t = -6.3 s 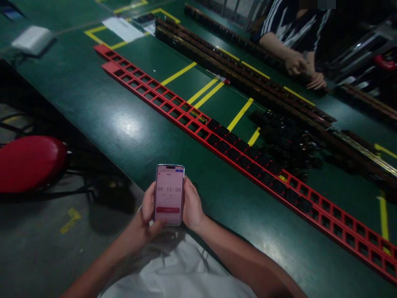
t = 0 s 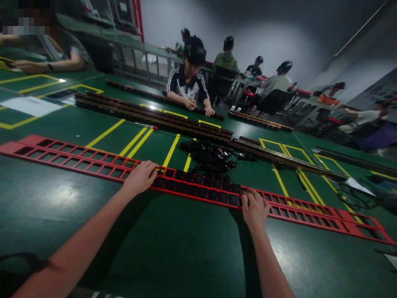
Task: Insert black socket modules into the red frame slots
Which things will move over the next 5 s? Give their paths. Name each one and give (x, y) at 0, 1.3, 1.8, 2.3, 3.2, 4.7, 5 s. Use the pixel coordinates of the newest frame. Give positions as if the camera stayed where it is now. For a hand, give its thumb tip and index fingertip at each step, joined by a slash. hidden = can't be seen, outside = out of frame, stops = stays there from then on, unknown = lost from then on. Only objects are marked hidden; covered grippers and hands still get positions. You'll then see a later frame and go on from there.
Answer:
black socket module: hidden hidden hidden (210, 154) (175, 166) (172, 168) (171, 171)
right hand: (245, 194)/(243, 194) (210, 170)/(209, 167) (208, 167)/(209, 158) (205, 158)/(208, 157) (174, 168)/(171, 158) (173, 171)/(165, 166) (170, 175)/(166, 168)

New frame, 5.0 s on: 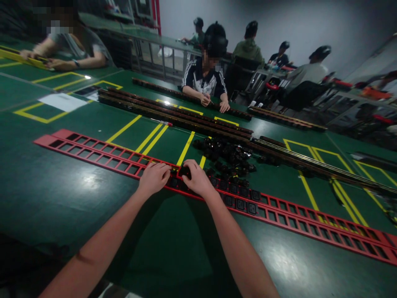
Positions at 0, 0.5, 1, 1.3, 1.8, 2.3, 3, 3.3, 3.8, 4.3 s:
right hand: (185, 175)/(181, 168) (184, 175)/(182, 173) (183, 176)/(182, 174) (181, 176)/(180, 174) (181, 176)/(181, 174) (180, 176)/(182, 175) (182, 173)/(182, 173) (184, 169)/(184, 165) (206, 161)/(209, 153) (203, 160)/(200, 154)

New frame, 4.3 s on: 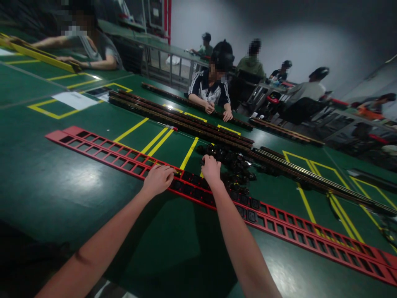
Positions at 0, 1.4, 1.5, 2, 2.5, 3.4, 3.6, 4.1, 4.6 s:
black socket module: (205, 160) (180, 171) (179, 172) (184, 175) (182, 176) stops
left hand: (172, 173)/(176, 173) (179, 176)/(176, 166) (178, 175)/(175, 166) (176, 174)/(177, 163) (171, 176)/(182, 167) (172, 175)/(180, 169) stops
right hand: (205, 165)/(203, 160) (187, 170)/(181, 166) (188, 170)/(182, 166) (195, 168)/(189, 166) (189, 169)/(183, 168) (182, 174)/(178, 168) stops

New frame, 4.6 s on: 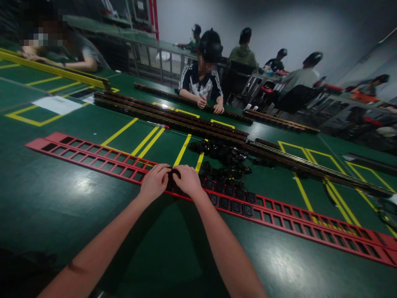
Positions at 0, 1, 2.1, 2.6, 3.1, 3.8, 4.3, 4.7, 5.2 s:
black socket module: hidden hidden hidden (188, 160) (177, 166) (166, 167) (162, 170) stops
left hand: (166, 173)/(172, 171) (167, 173)/(172, 171) (167, 173)/(173, 171) (168, 173)/(174, 171) (166, 174)/(170, 161) (164, 171)/(165, 159) (161, 171)/(163, 161) (161, 171)/(164, 163) (162, 170)/(162, 170)
right hand: (174, 174)/(172, 170) (174, 174)/(172, 171) (184, 168)/(186, 167) (185, 165)/(186, 156) (179, 167)/(179, 158) (172, 177)/(167, 162) (171, 177)/(167, 168) stops

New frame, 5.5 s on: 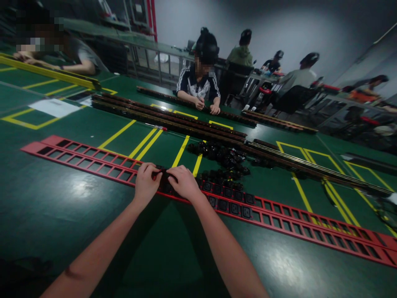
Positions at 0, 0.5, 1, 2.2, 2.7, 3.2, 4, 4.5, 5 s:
long red slotted frame: (202, 200) (202, 200) (202, 200) (202, 200) (202, 200) (202, 200) (201, 200) (209, 204) (228, 214)
long red slotted frame: (207, 187) (207, 187) (207, 187) (207, 187) (207, 187) (207, 187) (207, 188) (212, 190) (231, 199)
right hand: (168, 177)/(165, 172) (169, 177)/(165, 172) (168, 177)/(165, 173) (169, 177)/(165, 173) (169, 177)/(165, 172) (169, 178)/(165, 173) (158, 199)/(163, 172) (170, 200)/(169, 176) (196, 214)/(192, 186)

